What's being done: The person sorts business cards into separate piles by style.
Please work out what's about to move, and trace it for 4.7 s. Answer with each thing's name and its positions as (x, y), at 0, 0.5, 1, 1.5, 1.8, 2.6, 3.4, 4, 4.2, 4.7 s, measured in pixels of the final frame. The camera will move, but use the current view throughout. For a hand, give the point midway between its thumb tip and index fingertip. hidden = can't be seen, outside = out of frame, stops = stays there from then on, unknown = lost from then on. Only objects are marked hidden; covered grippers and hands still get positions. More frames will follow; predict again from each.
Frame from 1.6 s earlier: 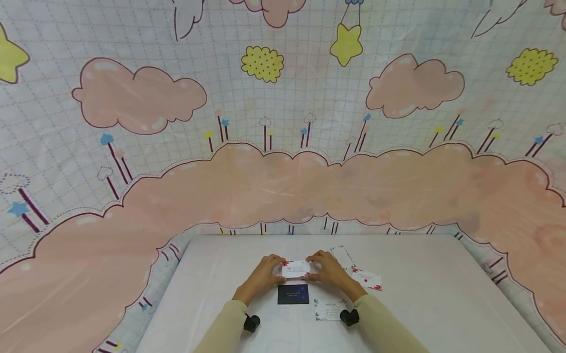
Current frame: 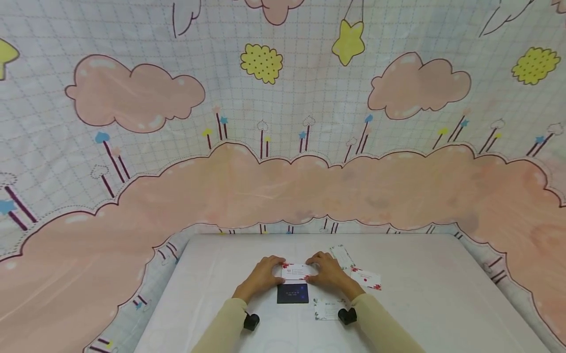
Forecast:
left hand: (279, 270) (278, 271) (278, 265) (292, 263) (300, 262) (327, 262) (343, 268) (344, 273) stops
right hand: (300, 271) (300, 272) (308, 265) (318, 263) (325, 264) (354, 262) (366, 269) (369, 278) (370, 279) (371, 282)

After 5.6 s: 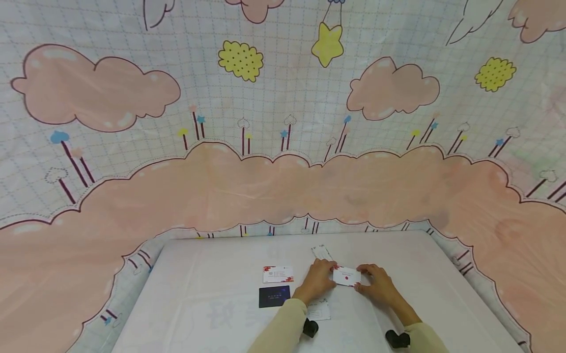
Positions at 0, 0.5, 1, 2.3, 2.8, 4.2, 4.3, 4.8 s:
white card with red corners and dot: (347, 277) (348, 275) (346, 272) (319, 267) (307, 267) (280, 273) stops
left hand: (331, 274) (331, 272) (329, 270) (301, 265) (288, 266) (262, 273) stops
right hand: (350, 278) (353, 276) (351, 272) (324, 266) (311, 265) (283, 271) stops

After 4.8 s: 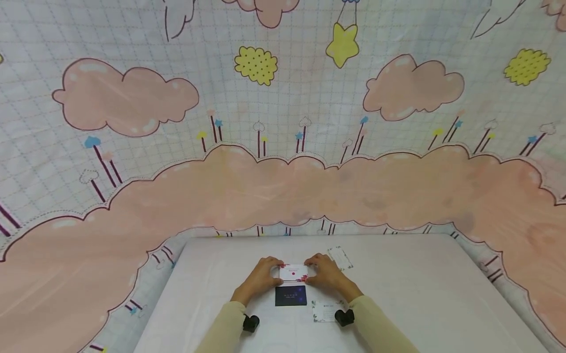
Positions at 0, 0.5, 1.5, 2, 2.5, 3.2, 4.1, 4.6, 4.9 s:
white card with red corners and dot: (294, 272) (293, 272) (277, 267) stops
left hand: (277, 273) (277, 274) (280, 264) (291, 259) (308, 253) (320, 252) (320, 253) (321, 258) (323, 259)
right hand: (299, 273) (299, 273) (316, 264) (329, 264) (341, 262) (343, 265) stops

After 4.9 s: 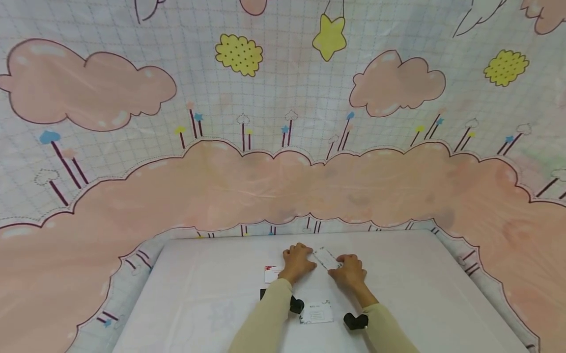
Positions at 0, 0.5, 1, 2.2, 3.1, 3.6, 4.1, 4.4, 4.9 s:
white card with green leaf border: (325, 259) (326, 259) (326, 261) (327, 272) (321, 279) (315, 290) (314, 307) stops
left hand: (309, 257) (311, 258) (311, 257) (314, 263) (307, 276) (300, 289) (299, 306) stops
right hand: (328, 266) (328, 266) (325, 267) (328, 275) (324, 279) (320, 290) (318, 306) stops

